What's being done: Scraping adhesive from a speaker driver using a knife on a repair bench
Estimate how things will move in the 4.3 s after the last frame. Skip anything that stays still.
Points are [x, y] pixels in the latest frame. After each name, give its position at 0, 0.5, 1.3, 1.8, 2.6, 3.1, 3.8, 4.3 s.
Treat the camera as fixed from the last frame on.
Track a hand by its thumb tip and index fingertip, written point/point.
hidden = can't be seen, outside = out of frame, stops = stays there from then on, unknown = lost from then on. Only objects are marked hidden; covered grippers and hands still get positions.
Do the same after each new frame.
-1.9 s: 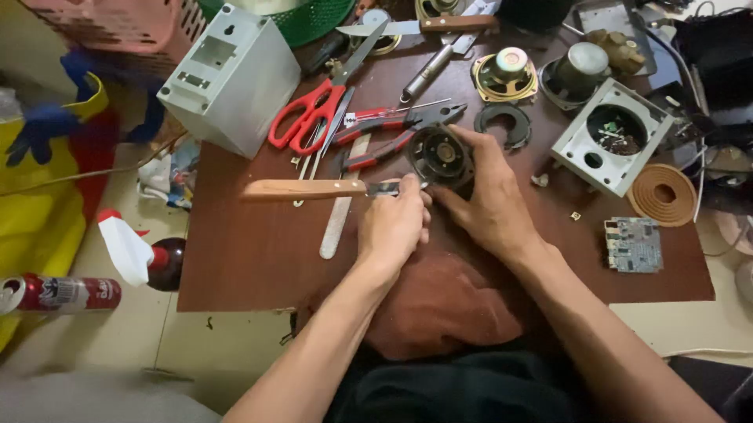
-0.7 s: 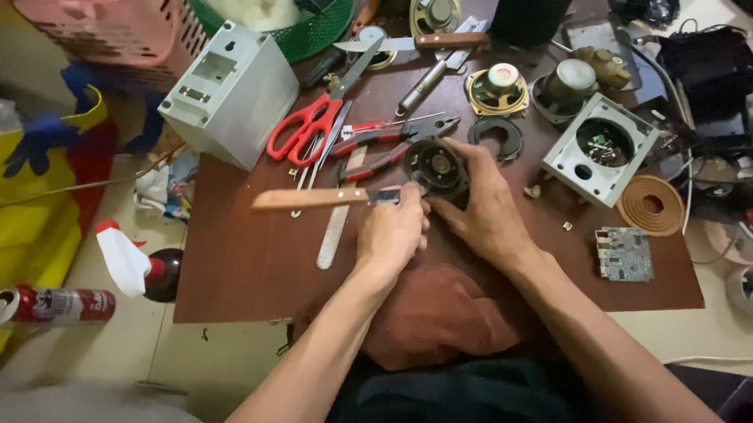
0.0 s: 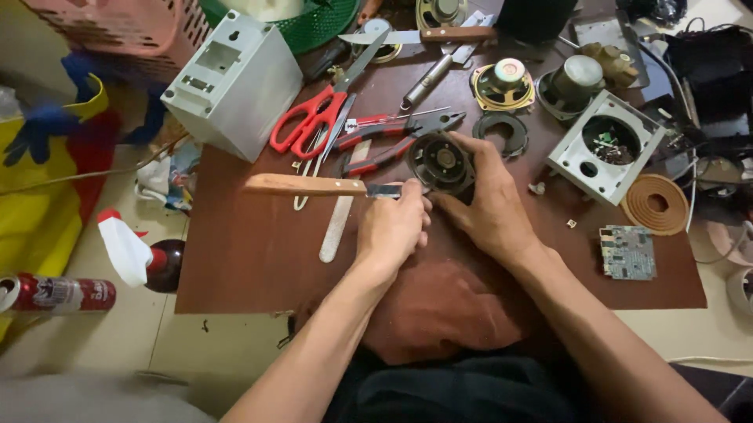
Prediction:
wooden-handled knife: [340, 187] [348, 185] [345, 188] [346, 191] [347, 188] [347, 186] [347, 190] [392, 236]
left hand: [420, 187]/[434, 213] [425, 185]/[439, 213] [420, 185]/[434, 216] [427, 186]/[439, 220] [424, 183]/[437, 216] [424, 185]/[433, 218] [426, 187]/[436, 217] [410, 195]/[417, 188]

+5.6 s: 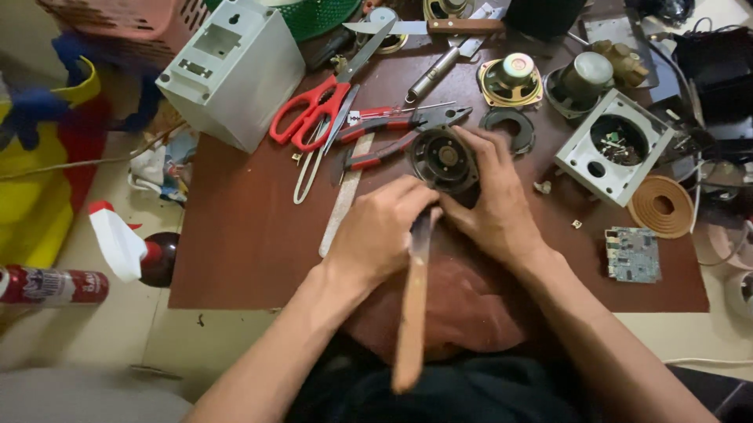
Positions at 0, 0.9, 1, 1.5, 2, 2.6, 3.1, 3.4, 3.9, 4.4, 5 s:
wooden-handled knife: [416, 270] [416, 264] [417, 262] [417, 260] [421, 251] [408, 254] [377, 203] [371, 217] [406, 240] [420, 256] [421, 248]
black speaker driver: [445, 160] [447, 161] [446, 160] [447, 162] [447, 162] [449, 159] [461, 178] [461, 182] stops
left hand: [437, 209]/[436, 203] [423, 214]/[435, 215] [423, 213]/[435, 214] [421, 211]/[436, 216] [418, 204]/[435, 208] [423, 208]/[439, 200] [440, 184]/[444, 185] [431, 192]/[436, 186] [432, 206]/[447, 205] [425, 229]/[438, 203] [422, 228]/[438, 205]
right hand: [440, 195]/[456, 122] [445, 194]/[449, 126] [444, 196]/[449, 126] [445, 198]/[448, 126] [444, 204]/[449, 128] [446, 197]/[456, 125] [446, 212]/[470, 141] [444, 214]/[473, 150] [444, 212]/[466, 150] [442, 213]/[468, 151] [441, 213]/[470, 157]

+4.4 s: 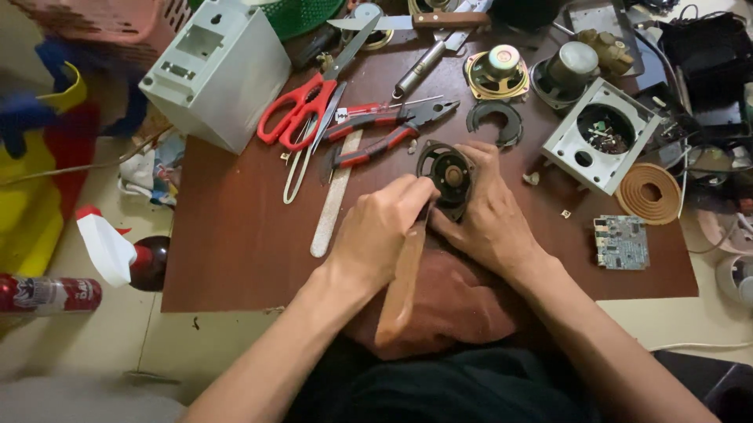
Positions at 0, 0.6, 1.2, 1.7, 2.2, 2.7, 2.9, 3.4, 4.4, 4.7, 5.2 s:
wooden-handled knife: [411, 253] [412, 246] [403, 239] [404, 248] [398, 242] [387, 237] [409, 240] [403, 240] [364, 175] [353, 145] [371, 147]
left hand: [416, 226]/[427, 200] [413, 225]/[427, 202] [425, 207]/[429, 203] [426, 208]/[425, 205] [427, 203]/[430, 198] [429, 203]/[433, 201] [424, 210]/[430, 205] [429, 204]/[432, 200] [430, 182]/[417, 168] [429, 173]/[420, 168] [429, 181]/[431, 177]

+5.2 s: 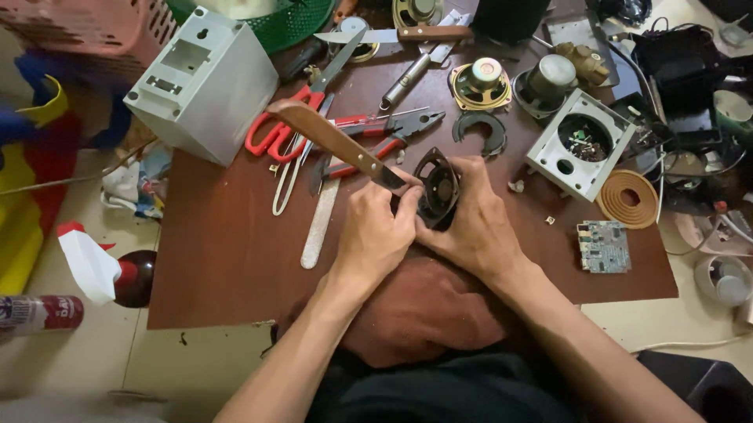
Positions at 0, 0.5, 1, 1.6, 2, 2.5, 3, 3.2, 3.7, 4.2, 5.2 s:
wooden-handled knife: [359, 156] [367, 149] [348, 145] [353, 144] [355, 150] [361, 166] [366, 180] [351, 159] [351, 170] [344, 161] [340, 155]

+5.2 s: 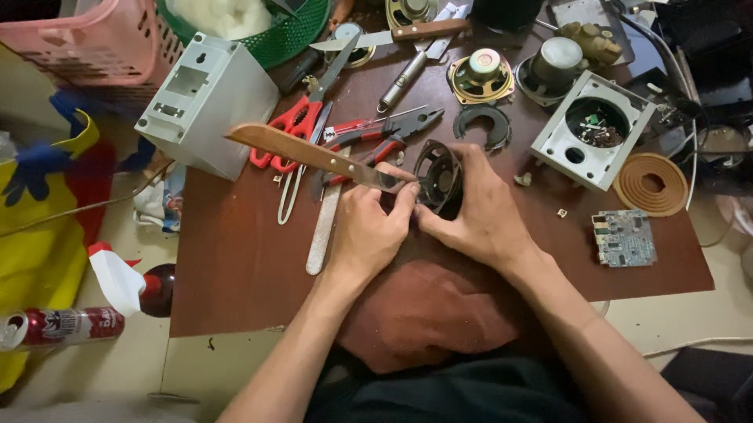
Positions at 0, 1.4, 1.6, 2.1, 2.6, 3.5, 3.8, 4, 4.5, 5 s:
wooden-handled knife: [334, 163] [338, 164] [341, 170] [337, 172] [337, 166] [358, 203] [347, 212] [338, 202] [335, 187] [343, 199]
left hand: [414, 186]/[415, 181] [410, 196]/[414, 192] [415, 185]/[419, 185] [415, 197]/[417, 193] [417, 197]/[422, 193] [422, 197]/[422, 194] [420, 195]/[424, 194] [417, 193]/[414, 190] stops

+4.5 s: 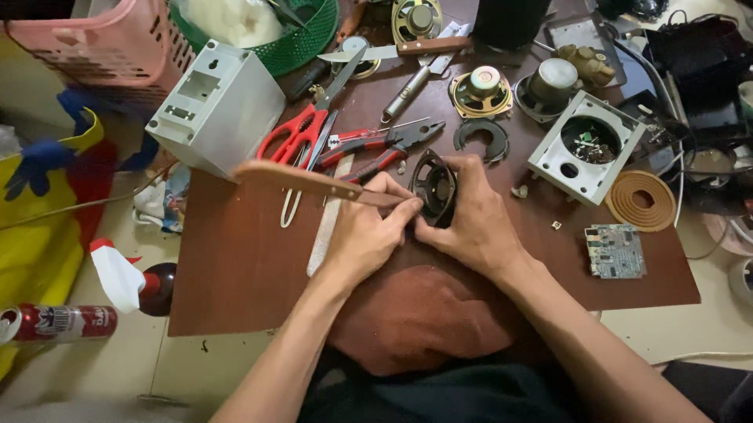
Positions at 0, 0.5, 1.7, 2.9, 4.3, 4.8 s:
wooden-handled knife: [337, 189] [343, 201] [378, 111] [430, 144] stops
black speaker driver: [434, 188] [433, 185] [481, 204] [496, 200] [498, 193] [499, 189]
left hand: [416, 203]/[413, 201] [418, 199]/[414, 199] [411, 193]/[403, 187] [477, 204]/[479, 202] [477, 187]/[470, 186] [477, 188]/[464, 193]
right hand: [413, 217]/[442, 161] [418, 219]/[440, 159] [451, 236]/[503, 177] [468, 232]/[507, 173] [463, 223]/[506, 171] [462, 222]/[505, 171]

